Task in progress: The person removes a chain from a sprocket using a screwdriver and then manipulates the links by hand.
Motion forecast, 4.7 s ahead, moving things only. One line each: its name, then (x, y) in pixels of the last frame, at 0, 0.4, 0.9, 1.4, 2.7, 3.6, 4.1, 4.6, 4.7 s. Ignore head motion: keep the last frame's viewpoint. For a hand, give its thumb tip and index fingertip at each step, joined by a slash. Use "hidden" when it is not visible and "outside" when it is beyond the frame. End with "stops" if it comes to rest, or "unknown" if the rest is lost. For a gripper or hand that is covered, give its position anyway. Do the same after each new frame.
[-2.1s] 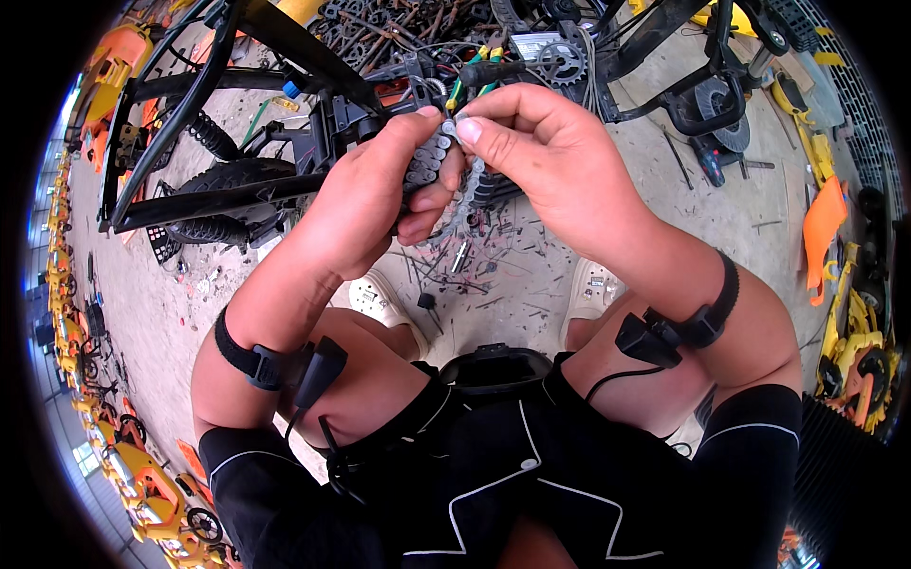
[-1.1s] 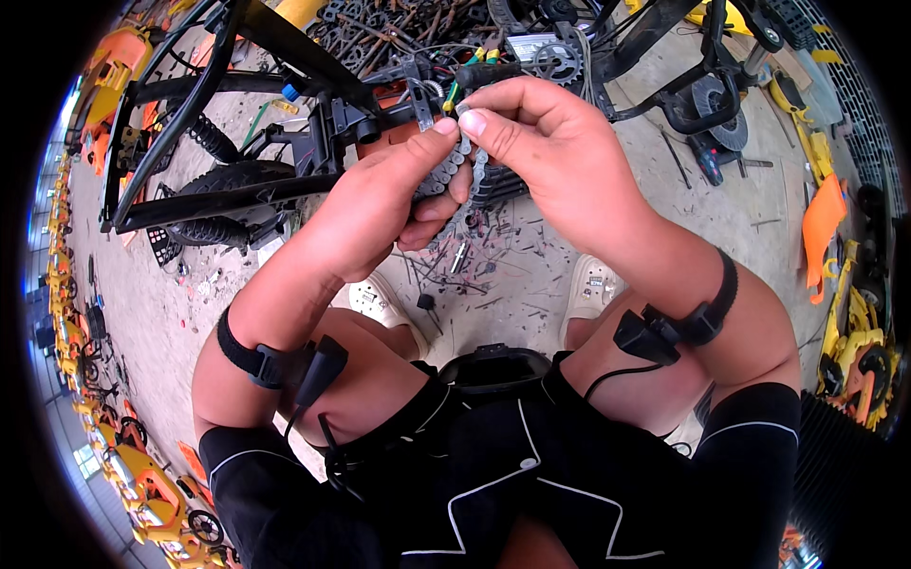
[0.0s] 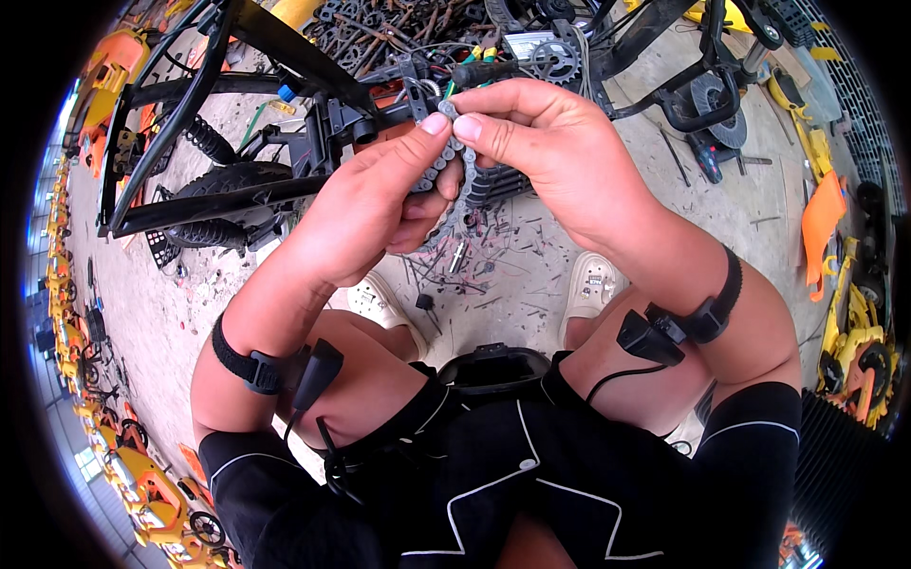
grey metal roller chain: (448, 164) (447, 159) (428, 159) (427, 167) (432, 174) (427, 174) (427, 170) (419, 162) (419, 166)
left hand: (435, 111)/(443, 192) (435, 113)/(443, 184) (420, 117)/(437, 182) (419, 111)/(431, 195) (426, 128)/(444, 195) (423, 122)/(440, 188) (421, 102)/(445, 188) (399, 91)/(441, 169) (398, 93)/(442, 174)
right hand: (461, 125)/(444, 114) (465, 119)/(452, 110) (471, 136)/(461, 119) (471, 138)/(451, 124) (455, 136)/(448, 122) (449, 138)/(438, 123) (447, 135)/(439, 123) (446, 133)/(427, 122) (448, 137)/(426, 126)

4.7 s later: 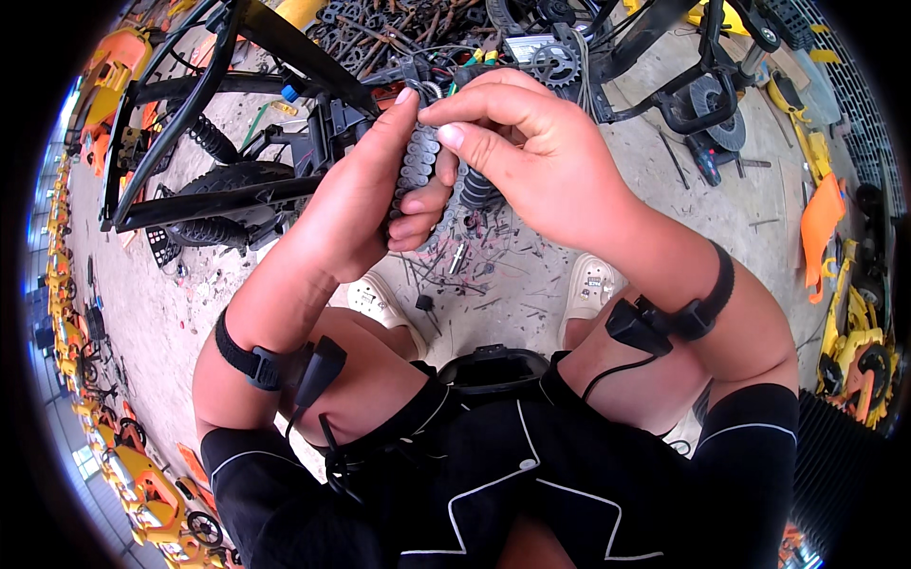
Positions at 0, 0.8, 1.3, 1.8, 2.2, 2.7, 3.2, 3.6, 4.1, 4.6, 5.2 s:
grey metal roller chain: (423, 164) (397, 133) (353, 92) (361, 88) (361, 86) (361, 104) (366, 106) (363, 109) (364, 117) (349, 105) (346, 103)
left hand: (403, 92)/(445, 172) (374, 71)/(403, 140) (316, 48)/(360, 90) (302, 53)/(363, 81) (298, 45)/(370, 79) (319, 49)/(375, 98) (329, 48)/(377, 113) (330, 46)/(366, 120) (328, 60)/(372, 128) (316, 53)/(350, 99) (301, 40)/(360, 84)
right hand: (452, 136)/(430, 125) (464, 152)/(445, 117) (425, 171)/(424, 172) (434, 165)/(425, 155) (434, 172)/(420, 153) (441, 184)/(433, 162) (431, 177)/(436, 171) (425, 194)/(431, 182) (425, 196)/(431, 177) (408, 219)/(423, 122) (407, 204)/(425, 113)

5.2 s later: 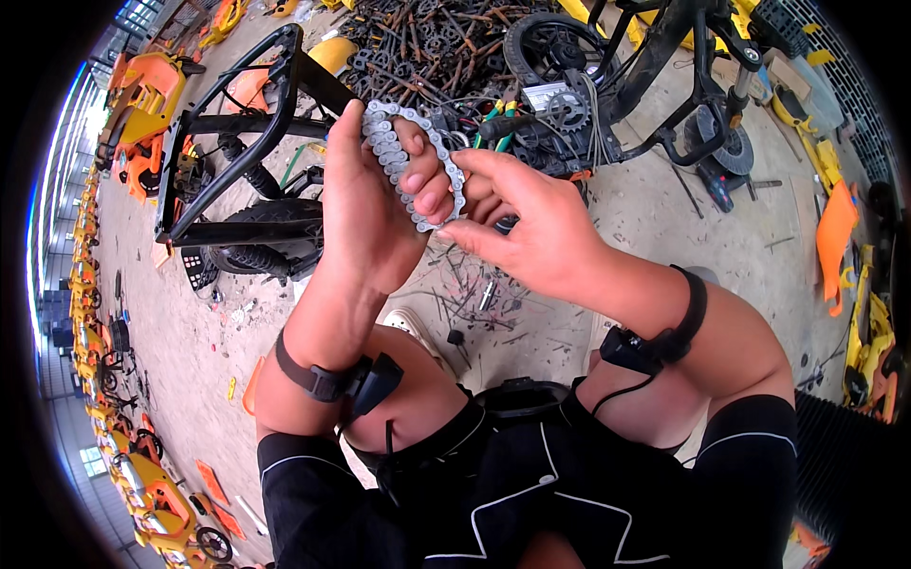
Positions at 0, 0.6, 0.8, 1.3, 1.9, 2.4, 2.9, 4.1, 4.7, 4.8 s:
grey metal roller chain: (397, 156) (395, 162) (416, 165) (451, 173) (449, 176) (445, 189) (445, 190) (426, 184) (415, 180) (417, 177)
left hand: (360, 103)/(409, 143) (357, 116)/(408, 168) (385, 118)/(419, 186) (422, 124)/(451, 204) (422, 119)/(455, 189) (420, 124)/(461, 176) (422, 122)/(460, 166) (400, 120)/(429, 167) (367, 112)/(412, 148) (362, 114)/(411, 142)
right hand: (446, 238)/(459, 165) (439, 255)/(450, 179) (451, 226)/(463, 159) (475, 178)/(474, 179) (482, 168)/(478, 166) (478, 172)/(471, 174) (477, 172)/(474, 170) (456, 217)/(460, 208) (455, 225)/(451, 220) (460, 209)/(456, 209)

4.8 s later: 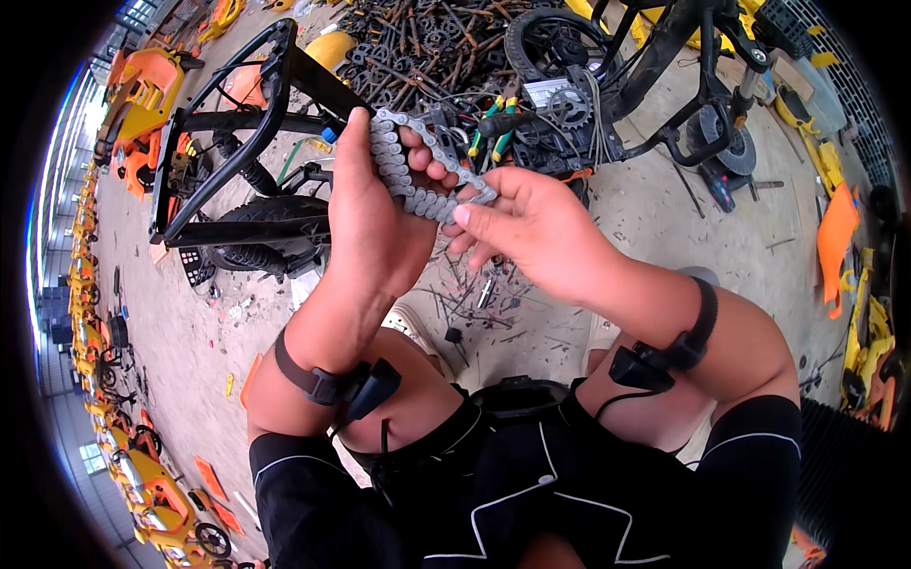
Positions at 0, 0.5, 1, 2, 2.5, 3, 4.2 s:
grey metal roller chain: (413, 176) (413, 170) (406, 169) (410, 170) (429, 166) (440, 153) (456, 157)
left hand: (355, 111)/(406, 140) (355, 116)/(413, 123) (340, 120)/(404, 119) (342, 122)/(409, 120) (352, 125)/(419, 118) (358, 121)/(426, 114) (396, 135)/(457, 140)
right hand: (457, 210)/(454, 209) (465, 206)/(456, 210) (463, 220)/(443, 229) (453, 228)/(444, 233) (456, 222)/(447, 224) (468, 202)/(465, 201) (476, 190)/(473, 178)

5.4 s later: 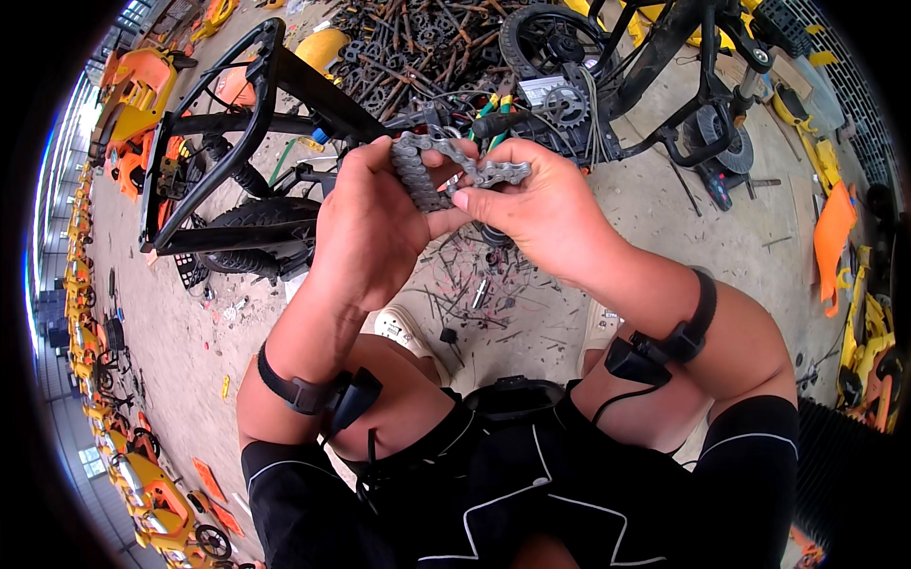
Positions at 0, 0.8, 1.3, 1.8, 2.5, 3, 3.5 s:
grey metal roller chain: (441, 166) (446, 166) (452, 177) (460, 177) (466, 178) (455, 165) (452, 159)
left hand: (384, 138)/(443, 137) (385, 139)/(452, 131) (401, 148)/(449, 173) (400, 143)/(445, 152) (408, 152)/(449, 166) (384, 139)/(443, 147) (385, 136)/(442, 145)
right hand: (461, 197)/(467, 175) (456, 200)/(464, 170) (451, 218)/(452, 182) (460, 213)/(466, 179) (474, 207)/(480, 174) (479, 192)/(481, 163) (483, 184)/(477, 163)

